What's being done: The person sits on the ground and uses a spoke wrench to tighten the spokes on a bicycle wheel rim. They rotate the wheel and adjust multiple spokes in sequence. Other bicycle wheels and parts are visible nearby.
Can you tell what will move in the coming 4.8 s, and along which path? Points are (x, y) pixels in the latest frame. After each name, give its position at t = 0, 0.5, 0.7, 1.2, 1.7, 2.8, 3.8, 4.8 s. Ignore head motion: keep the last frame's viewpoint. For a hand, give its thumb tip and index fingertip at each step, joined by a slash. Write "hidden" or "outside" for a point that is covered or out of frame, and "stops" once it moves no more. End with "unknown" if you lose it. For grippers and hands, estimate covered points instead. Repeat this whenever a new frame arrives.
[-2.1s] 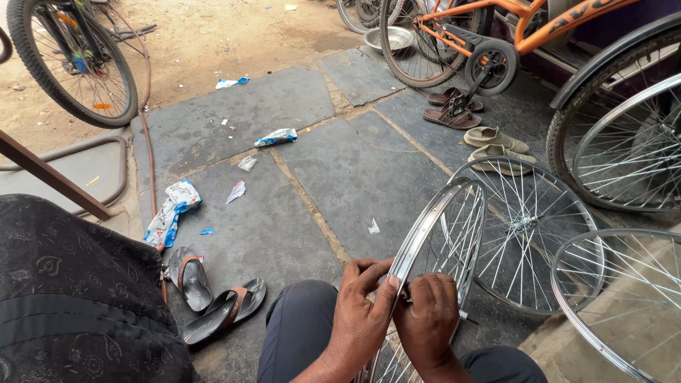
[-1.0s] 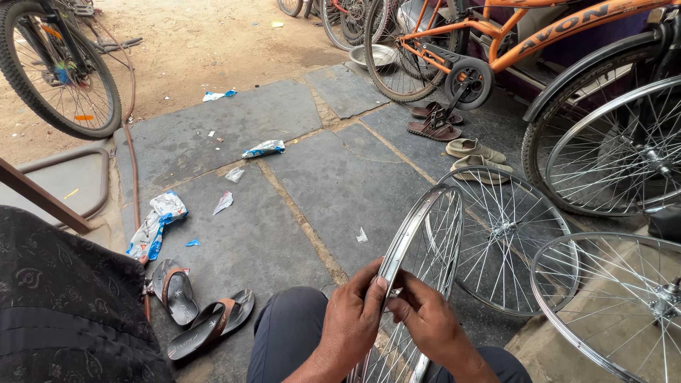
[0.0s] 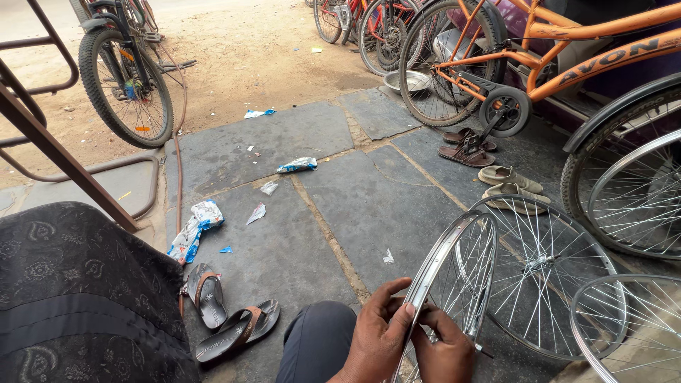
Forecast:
left hand: (412, 305)/(410, 284) (403, 329)/(402, 309) (412, 327)/(414, 306) (407, 305)/(411, 292) (397, 302)/(400, 289) (404, 338)/(408, 316) (402, 306)/(402, 289) (403, 328)/(402, 306)
right hand: (410, 322)/(415, 312) (433, 335)/(427, 319) (428, 323)/(419, 313) (412, 316)/(423, 300) (408, 325)/(409, 317) (416, 337)/(434, 334) (404, 326)/(411, 298) (420, 333)/(418, 318)

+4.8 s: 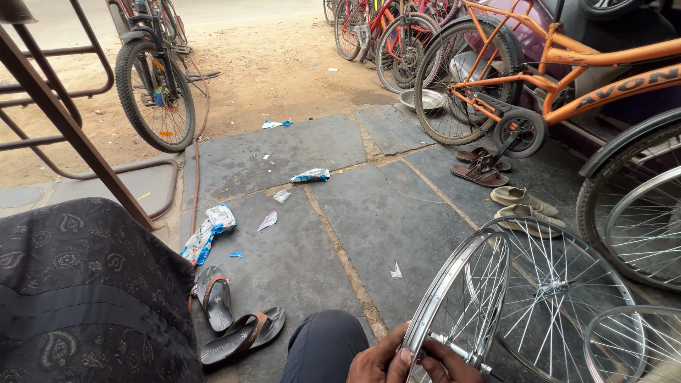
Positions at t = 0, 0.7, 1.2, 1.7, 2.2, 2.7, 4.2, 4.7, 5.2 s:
silver spoked bicycle wheel: (460, 319) (450, 332) (454, 321) (445, 337) (446, 330) (444, 319) (462, 326) (455, 322) (468, 316)
small round metal spoke wrench: hidden hidden (421, 345) (424, 343) (427, 341) (417, 343) (420, 332) (432, 335) outside
left hand: (409, 344)/(408, 322) (398, 325)/(399, 305) (394, 341)/(396, 318) (409, 319)/(412, 305) (409, 321)/(413, 305) (396, 345)/(402, 321) (397, 329)/(397, 312) outside/(406, 348) (456, 365)/(463, 332)
right hand: (426, 354)/(425, 339) (405, 333)/(417, 337) (417, 345)/(427, 335) (424, 334)/(414, 314) (410, 320)/(424, 325) (420, 346)/(422, 330) (404, 345)/(413, 323) (424, 333)/(427, 321) outside

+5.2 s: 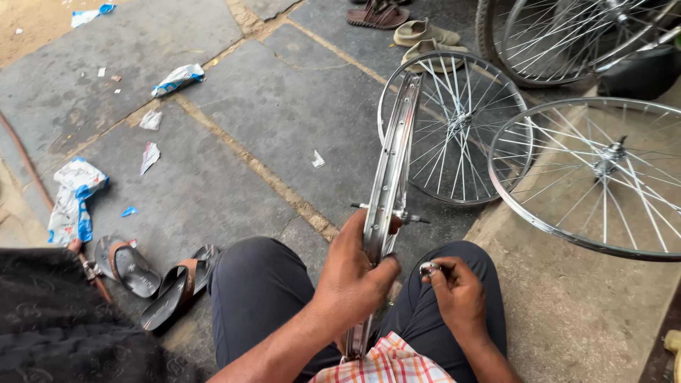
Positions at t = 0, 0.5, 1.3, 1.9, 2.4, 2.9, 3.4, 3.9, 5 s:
silver spoked bicycle wheel: (387, 213) (418, 176) (372, 16) (365, 78) stops
silver spoked bicycle wheel: (458, 128) (458, 128) (458, 128) (458, 128) (448, 125) (429, 106) (391, 162) (378, 212) (443, 193)
small round metal spoke wrench: (429, 269) (419, 260) (405, 256) hidden hidden (405, 243) (419, 233) hidden hidden
left hand: (386, 260)/(387, 222) (348, 185)/(348, 158) (284, 144)/(285, 153) (362, 83)/(347, 83) (395, 113)/(391, 112) (413, 104)/(408, 91) (411, 196)/(380, 183) (411, 220)/(389, 186) (403, 190)/(400, 189)
right hand: (434, 270)/(432, 264) (423, 259)/(420, 254) (412, 256)/(410, 250) unknown

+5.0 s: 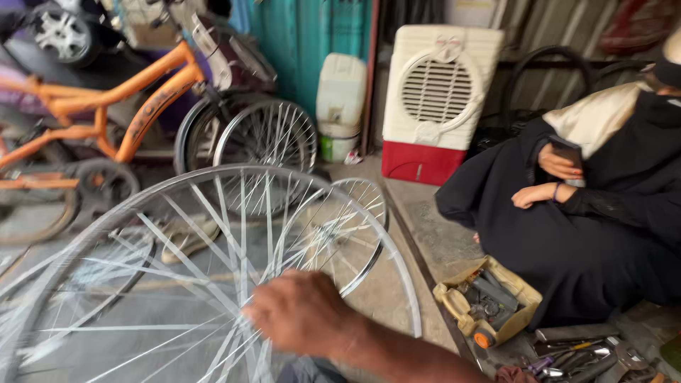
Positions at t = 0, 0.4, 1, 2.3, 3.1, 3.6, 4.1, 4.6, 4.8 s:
silver spoked bicycle wheel: (234, 314) (313, 322) (334, 323) (311, 329) (309, 333) (317, 337) (333, 331) (353, 330) (328, 322)
left hand: (191, 339)/(193, 339) outside outside outside outside outside outside outside outside
right hand: (250, 307)/(275, 309) (296, 305)/(312, 303) (323, 306)/(340, 308) outside outside outside outside outside outside

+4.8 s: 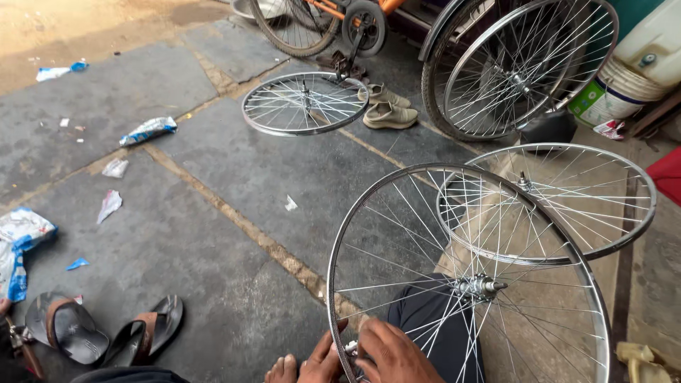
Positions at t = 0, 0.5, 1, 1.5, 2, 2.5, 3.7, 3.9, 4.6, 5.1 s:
silver spoked bicycle wheel: (470, 289) (451, 286) (451, 287) (455, 287) (456, 288) (452, 288) (455, 288) (455, 292) (455, 289) (461, 287)
small round metal spoke wrench: (351, 347) (352, 339) (351, 340) (349, 341) (347, 344) (348, 339) (349, 342) (349, 347) (340, 325) (345, 326)
left hand: (342, 341)/(349, 323) (334, 335)/(345, 317) (335, 337)/(346, 320) (335, 337)/(346, 320) (333, 334)/(343, 317) (334, 331)/(343, 313) (331, 329)/(339, 312) (328, 323)/(337, 307) stops
right hand: (358, 363)/(362, 334) (353, 352)/(354, 327) (353, 347)/(352, 318) (353, 349)/(350, 322) (353, 353)/(351, 327) (354, 349)/(351, 322) (351, 357)/(351, 330) (358, 354)/(357, 338) (340, 319)/(340, 309) (348, 338)/(348, 313)

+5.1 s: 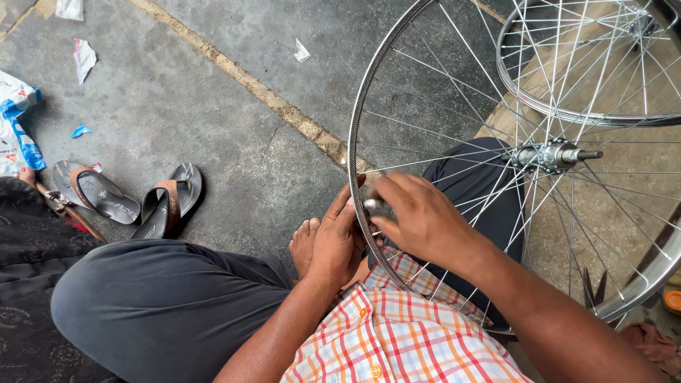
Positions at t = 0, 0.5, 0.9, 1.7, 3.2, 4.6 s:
small round metal spoke wrench: (373, 205) (370, 201) (372, 205) (366, 208) (367, 201) (367, 188)
right hand: (376, 218)/(377, 191) (374, 214)/(379, 188) (373, 220)/(378, 194) (368, 218)/(367, 193) (372, 211)/(364, 179) (369, 198)/(372, 173)

